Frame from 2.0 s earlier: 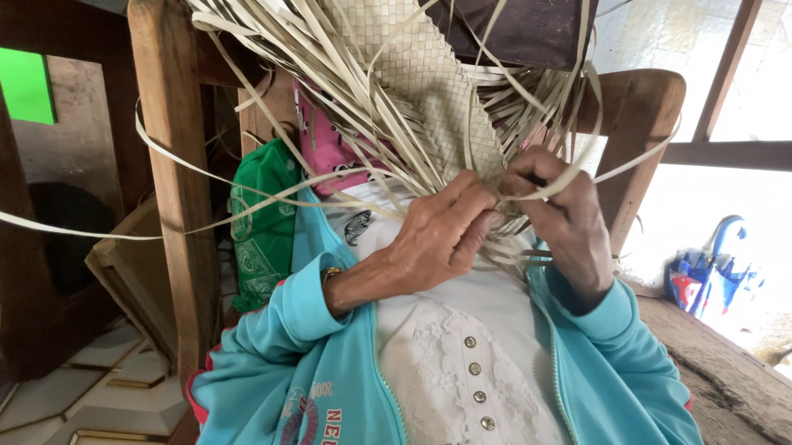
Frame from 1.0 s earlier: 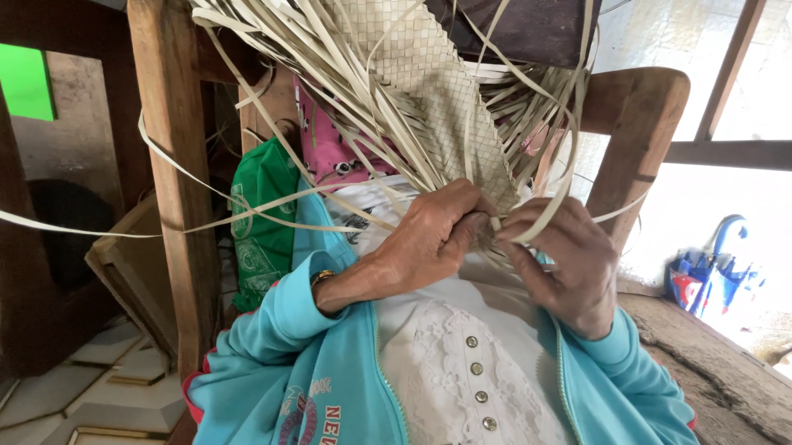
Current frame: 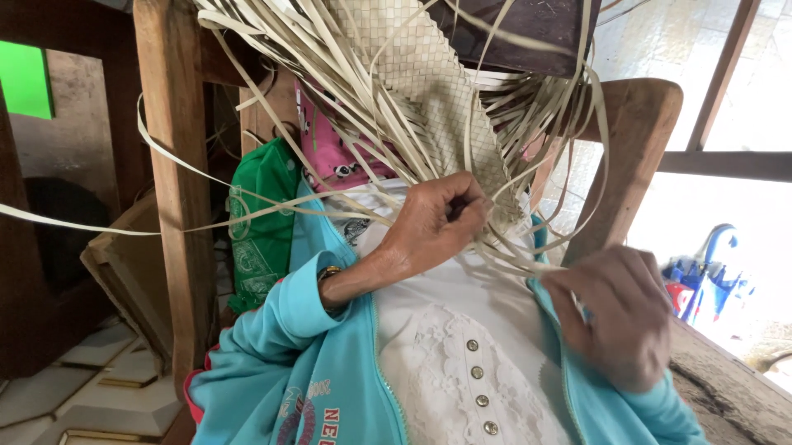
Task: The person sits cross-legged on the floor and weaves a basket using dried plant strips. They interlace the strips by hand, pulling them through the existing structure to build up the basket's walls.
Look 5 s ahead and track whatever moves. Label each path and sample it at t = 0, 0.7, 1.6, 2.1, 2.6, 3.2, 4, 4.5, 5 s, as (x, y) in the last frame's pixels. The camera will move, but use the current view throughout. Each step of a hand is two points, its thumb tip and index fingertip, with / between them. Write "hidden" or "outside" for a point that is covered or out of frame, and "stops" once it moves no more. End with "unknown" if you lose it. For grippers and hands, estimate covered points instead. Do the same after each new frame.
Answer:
left hand: (485, 204)/(474, 223) (498, 232)/(479, 245) (498, 220)/(496, 233) (487, 205)/(480, 224) (505, 221)/(489, 231) (509, 219)/(507, 194) (519, 212)/(514, 220) (493, 206)/(504, 201) (500, 199)/(500, 208)
right hand: (541, 276)/(551, 277) (536, 150)/(554, 154) (478, 259)/(475, 249) (671, 208)/(658, 220) (652, 223)/(644, 207) (500, 225)/(505, 229) (505, 222)/(512, 229) (498, 218)/(495, 218) (493, 219)/(491, 225)

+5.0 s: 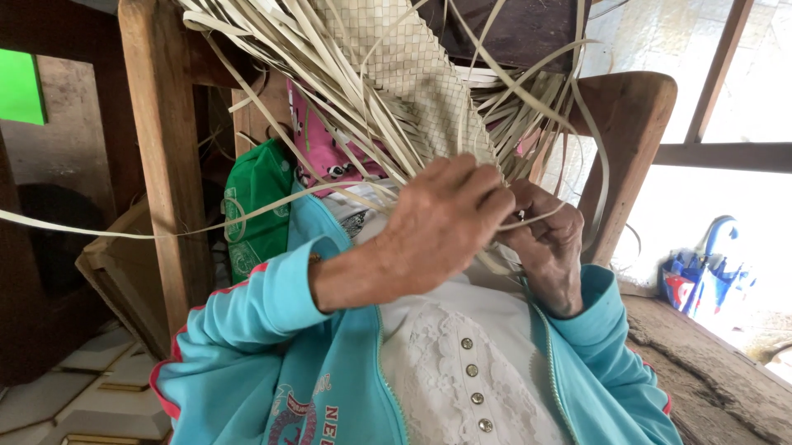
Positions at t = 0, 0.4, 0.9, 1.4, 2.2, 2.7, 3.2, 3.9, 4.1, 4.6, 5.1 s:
partly woven basket with loose dried strips: (423, 106) (426, 111) (420, 108) (420, 97) (411, 92) (410, 97) (410, 96) (421, 99) (419, 99) (410, 88) (410, 93)
left hand: (494, 195)/(495, 204) (493, 238)/(483, 239) (430, 230)/(450, 212) (54, 88)/outside (489, 207)/(489, 209) (488, 209)/(495, 208) (493, 208)/(497, 211) (505, 221)/(507, 220) (507, 223)/(504, 221) (500, 188)/(483, 206) (483, 158)/(488, 162)
right hand: (487, 216)/(486, 222) (503, 217)/(498, 220) (520, 213)/(513, 213) (523, 203)/(525, 207) (498, 194)/(492, 189) (502, 233)/(495, 235) (515, 232)/(506, 235) (524, 228)/(513, 231) (515, 223)/(510, 228) (631, 278)/(641, 259) (517, 204)/(518, 209)

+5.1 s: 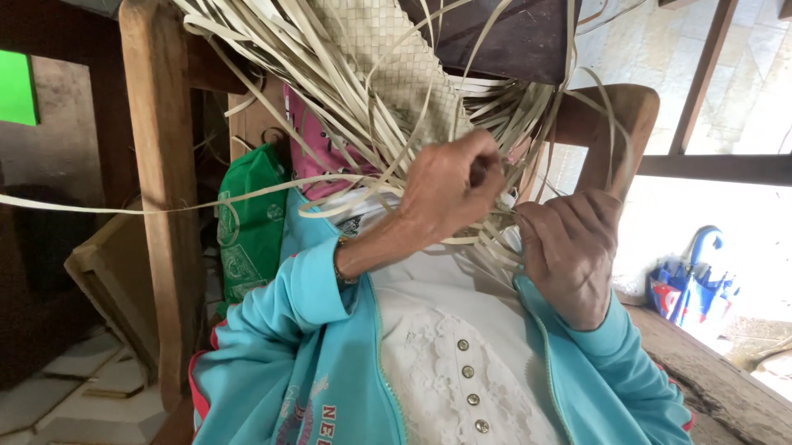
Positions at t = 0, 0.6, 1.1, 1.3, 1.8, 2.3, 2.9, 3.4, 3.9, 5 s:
partly woven basket with loose dried strips: (418, 101) (419, 108) (401, 102) (397, 97) (402, 80) (401, 87) (394, 101) (367, 113) (369, 106) (361, 120)
left hand: (488, 165)/(493, 169) (169, 7)/(176, 4) (476, 339)/(530, 220) (450, 254)/(474, 205) (393, 133)/(404, 130) (495, 159)/(463, 130) (376, 80)/(383, 85) unknown
right hand: (522, 209)/(522, 215) (534, 212)/(533, 214) (484, 269)/(500, 228) (508, 254)/(525, 226) (602, 97)/(595, 103) (574, 41)/(582, 43) (541, 57)/(537, 51) (529, 61)/(527, 61) (546, 43)/(526, 58) (474, 117)/(463, 108)

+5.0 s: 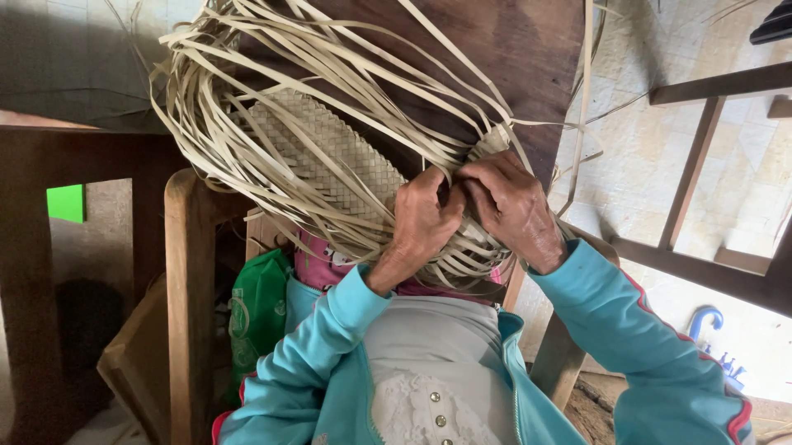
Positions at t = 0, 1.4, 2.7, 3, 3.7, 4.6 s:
left hand: (455, 189)/(445, 202) (465, 194)/(459, 197) (467, 191)/(471, 186) (460, 192)/(458, 184) (475, 190)/(456, 222) (386, 265)/(381, 283)
right hand: (469, 179)/(459, 172) (474, 187)/(476, 174) (588, 70)/(573, 120) unknown

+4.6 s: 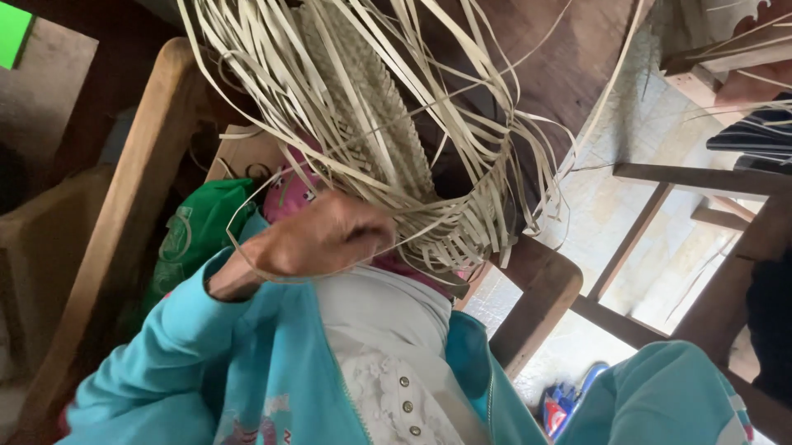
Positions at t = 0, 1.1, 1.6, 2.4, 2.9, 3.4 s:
partly woven basket with loose dried strips: (390, 148) (391, 154) (395, 165) (394, 171) (400, 173) (402, 175)
left hand: (396, 241)/(384, 258) (465, 205)/(462, 214) (461, 216)/(464, 219) (459, 220)/(463, 224) (474, 232)/(472, 233) (477, 239)/(474, 233)
right hand: (525, 303)/(518, 286) (537, 241)/(535, 248) (481, 214)/(483, 210) (506, 255)/(505, 250) (486, 243)/(482, 246) (490, 232)/(486, 243)

